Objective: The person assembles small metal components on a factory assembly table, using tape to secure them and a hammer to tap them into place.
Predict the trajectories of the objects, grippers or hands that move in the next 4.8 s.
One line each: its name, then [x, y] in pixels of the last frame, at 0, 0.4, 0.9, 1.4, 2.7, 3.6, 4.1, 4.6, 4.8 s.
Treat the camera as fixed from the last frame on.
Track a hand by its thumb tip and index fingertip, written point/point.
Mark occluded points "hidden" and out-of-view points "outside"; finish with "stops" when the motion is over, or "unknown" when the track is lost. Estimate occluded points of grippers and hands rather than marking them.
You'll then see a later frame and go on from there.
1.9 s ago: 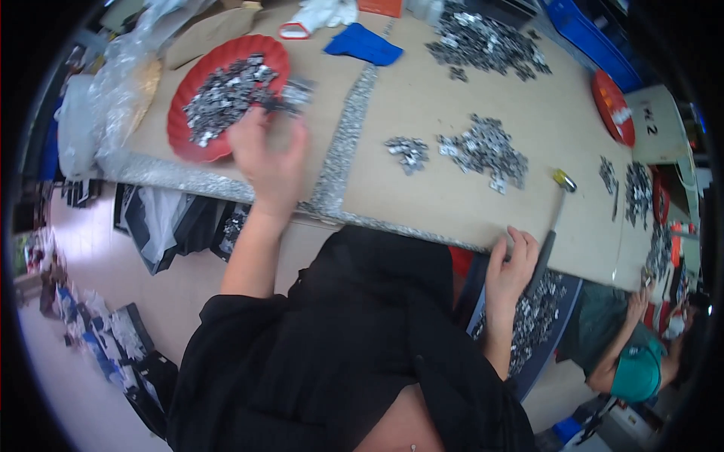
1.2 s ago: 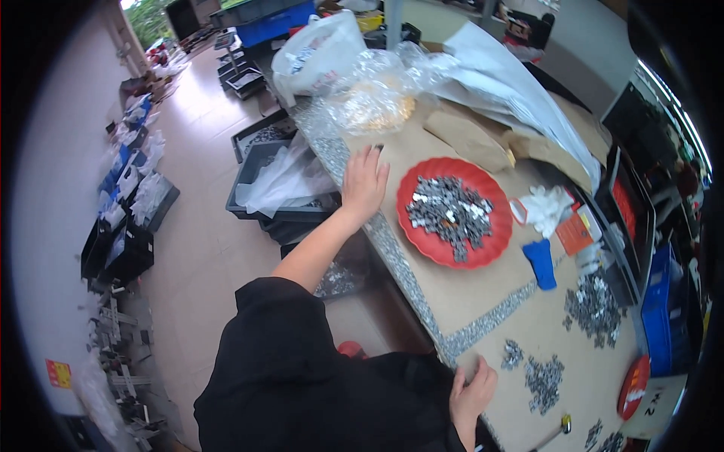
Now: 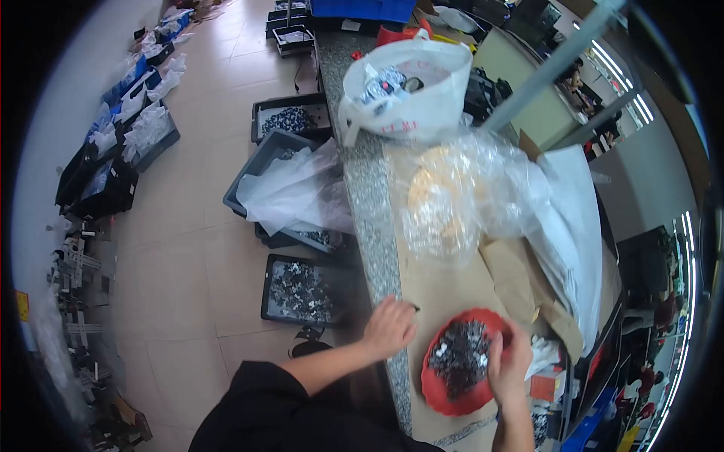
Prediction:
roll of black tape: [414, 85] [414, 85] [433, 91] [563, 348] outside outside outside stops
left hand: [414, 328]/[413, 312] [421, 347]/[422, 337] [420, 352]/[422, 345] [396, 322]/[397, 317] outside outside outside stops
right hand: [500, 336]/[509, 321] [427, 81]/[428, 75] [438, 95]/[444, 96] [566, 339]/[555, 325] outside outside outside stops

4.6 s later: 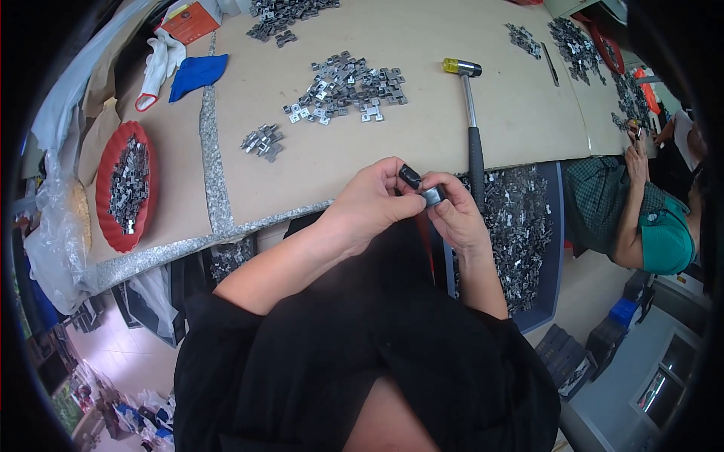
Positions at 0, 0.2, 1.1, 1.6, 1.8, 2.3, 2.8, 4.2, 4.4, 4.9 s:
roll of black tape: [433, 195] [435, 191] [418, 198] [439, 193] [437, 198] [417, 202] [440, 196] stops
left hand: [425, 205]/[421, 187] [429, 201]/[425, 181] [401, 206]/[402, 190] [423, 200]/[415, 179] [425, 206]/[416, 185] [407, 209]/[411, 185] [418, 199]/[418, 181] [414, 202]/[415, 187] [409, 205]/[412, 189] [412, 201]/[412, 181]
right hand: [445, 204]/[425, 184] [450, 198]/[432, 178] [422, 207]/[417, 191] [449, 198]/[442, 182] [444, 205]/[437, 189] [423, 209]/[418, 195] [438, 201]/[433, 189] stops

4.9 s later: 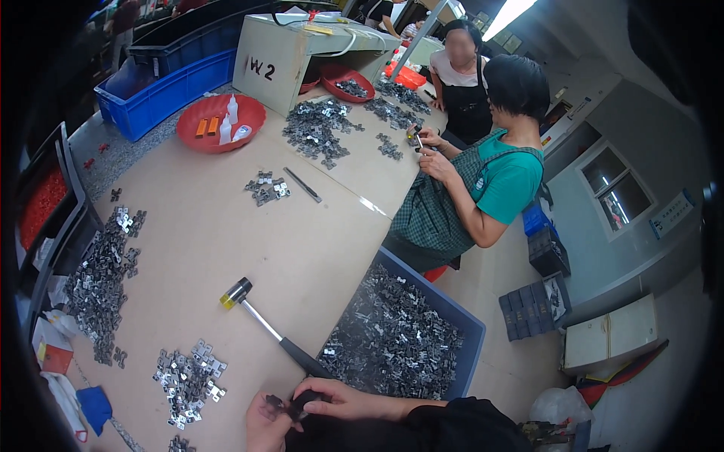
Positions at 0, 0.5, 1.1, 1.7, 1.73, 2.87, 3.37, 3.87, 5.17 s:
roll of black tape: [307, 401] [310, 402] [314, 403] [310, 407] [310, 408] [303, 412] [326, 367] [307, 392] [300, 417]
left hand: [295, 416]/[282, 404] [297, 418]/[285, 403] [298, 411]/[288, 401] [293, 413]/[288, 411] [292, 413]/[288, 412] [280, 420]/[279, 422] [265, 397]/[275, 399] [301, 411]/[297, 412] [290, 429]/[292, 437]
right hand: [310, 411]/[297, 402] [310, 413]/[301, 403] [313, 412]/[302, 403] [310, 415]/[304, 399] [310, 416]/[304, 400] [300, 423]/[295, 411] [337, 349]/[325, 352] [322, 382]/[310, 379] [299, 406]/[299, 405]

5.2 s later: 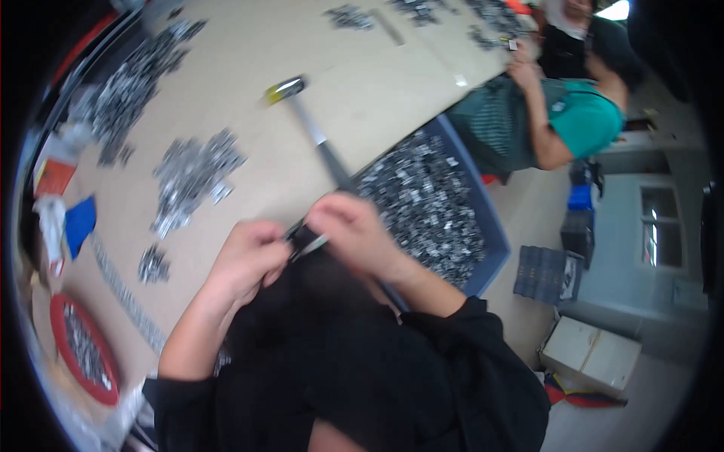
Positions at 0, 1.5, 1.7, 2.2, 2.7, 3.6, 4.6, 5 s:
roll of black tape: [309, 238] [306, 229] [319, 205] [287, 249] [327, 202] [300, 195] [301, 317] [295, 203]
left hand: [291, 251]/[290, 262] [274, 244]/[263, 257] [239, 248]/[232, 263] [189, 281]/[191, 292] [154, 294]/[160, 308] [241, 319]/[230, 323] [251, 345]/[230, 271] [263, 234]/[242, 192]
right hand: [315, 221]/[314, 223] [313, 194]/[319, 215] [341, 166]/[349, 195] [320, 243]/[320, 245] [385, 164]/[373, 190] [332, 209]/[302, 211] [380, 311]/[319, 364] [339, 198]/[308, 205]

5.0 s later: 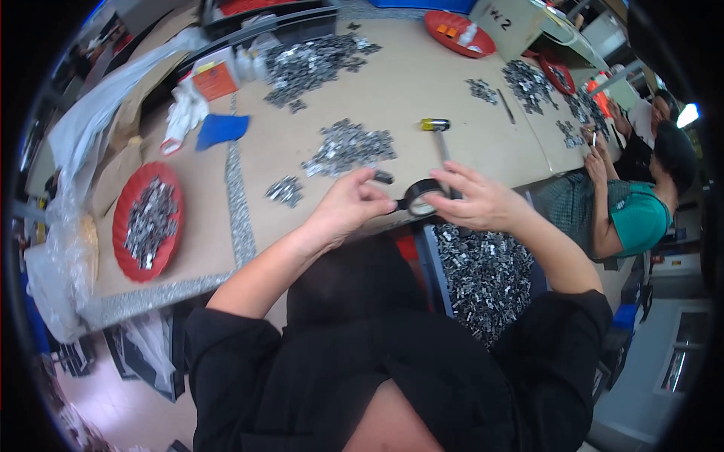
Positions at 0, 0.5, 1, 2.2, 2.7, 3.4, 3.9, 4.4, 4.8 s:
roll of black tape: [424, 198] [399, 197] [406, 191] [366, 247] [382, 195] [387, 199] [357, 218] [338, 222] [338, 222]
thin metal blade: [506, 106] [506, 106] [502, 105] [384, 193] [404, 204] [405, 209] [363, 224] [375, 241] [368, 244]
left hand: [397, 207]/[384, 179] [380, 214]/[376, 197] [393, 212]/[390, 194] [359, 231]/[354, 215] [379, 200]/[370, 191] [371, 210]/[363, 203] [355, 248]/[348, 244] [359, 249]/[350, 245] [359, 253]/[350, 248]
right hand: [451, 207]/[434, 201] [481, 133]/[480, 128] [504, 118]/[507, 119] [396, 213]/[384, 217] [418, 223]/[410, 234] [418, 234]/[415, 244] [382, 243]/[383, 248] [407, 246]/[411, 238] [401, 244]/[408, 236]

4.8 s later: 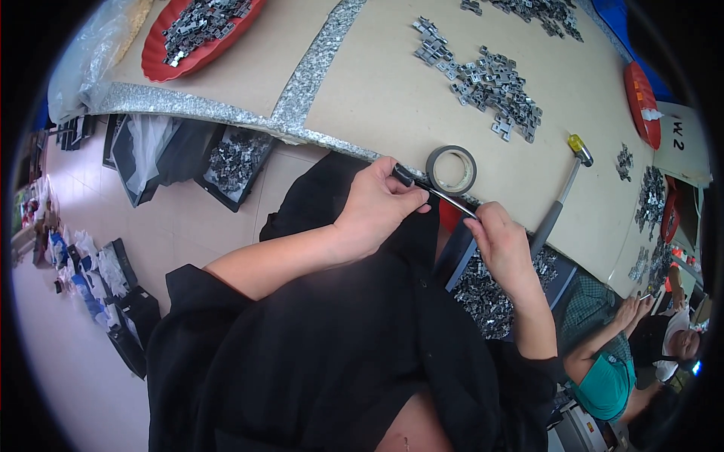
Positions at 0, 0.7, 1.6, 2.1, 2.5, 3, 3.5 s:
thin metal blade: [450, 201] [445, 194] [448, 188] [442, 187] [572, 157] [634, 196] [638, 185]
strip of black tape: hidden hidden hidden hidden [386, 176] [380, 156] [408, 152]
left hand: [425, 195]/[419, 182] [421, 188]/[417, 170] [420, 179]/[411, 165] [404, 157]/[394, 143] [384, 172]/[382, 148] [376, 151]/[362, 141] [402, 145]/[390, 131]
right hand: [470, 224]/[483, 222] [465, 220]/[478, 219] [463, 213]/[475, 211] [464, 215]/[478, 214] [572, 188]/[559, 185] [627, 200]/[624, 196] [475, 185]/[475, 157]

